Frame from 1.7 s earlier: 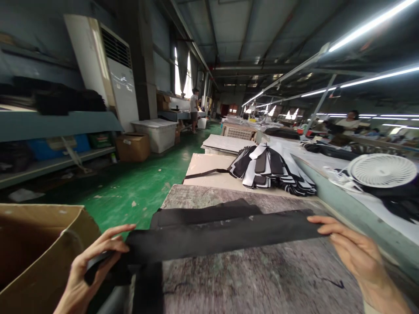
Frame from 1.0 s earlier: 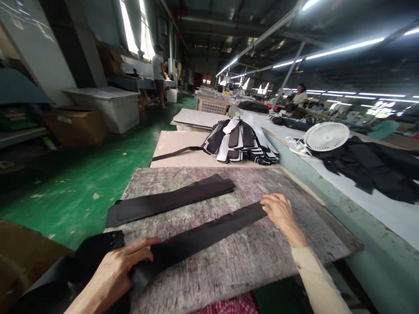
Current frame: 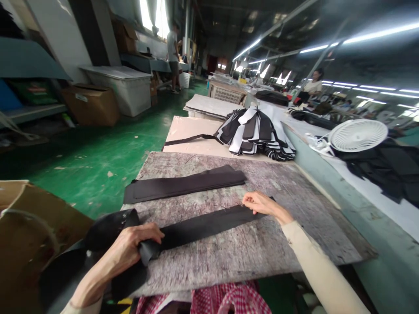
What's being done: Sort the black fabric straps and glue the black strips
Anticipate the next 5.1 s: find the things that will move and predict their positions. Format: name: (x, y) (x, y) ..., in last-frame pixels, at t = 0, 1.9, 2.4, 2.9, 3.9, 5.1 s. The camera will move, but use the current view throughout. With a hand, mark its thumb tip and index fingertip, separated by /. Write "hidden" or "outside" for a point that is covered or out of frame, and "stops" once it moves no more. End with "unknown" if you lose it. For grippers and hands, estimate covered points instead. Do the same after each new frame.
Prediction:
long black fabric strap: (183, 232) (194, 200) (239, 193) (204, 214) (201, 223) (194, 223)
right hand: (245, 205)/(247, 208) (265, 183)/(262, 185) (241, 145)/(220, 160) (203, 202)/(204, 165) (215, 198)/(213, 194) (214, 197)/(205, 197)

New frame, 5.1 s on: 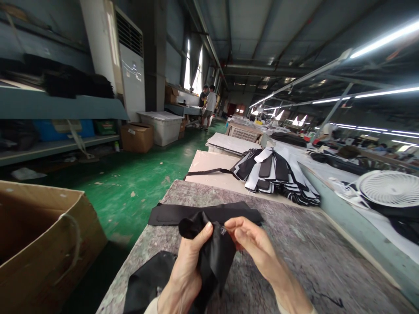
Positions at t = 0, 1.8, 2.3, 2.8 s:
long black fabric strap: (213, 253) (243, 235) (249, 252) (271, 256)
left hand: (214, 224)/(209, 222) (207, 261)/(207, 256) (205, 251)/(202, 252) (198, 273)/(208, 284)
right hand: (232, 230)/(223, 230) (269, 208)/(261, 208) (283, 216)/(283, 208) (332, 228)/(318, 233)

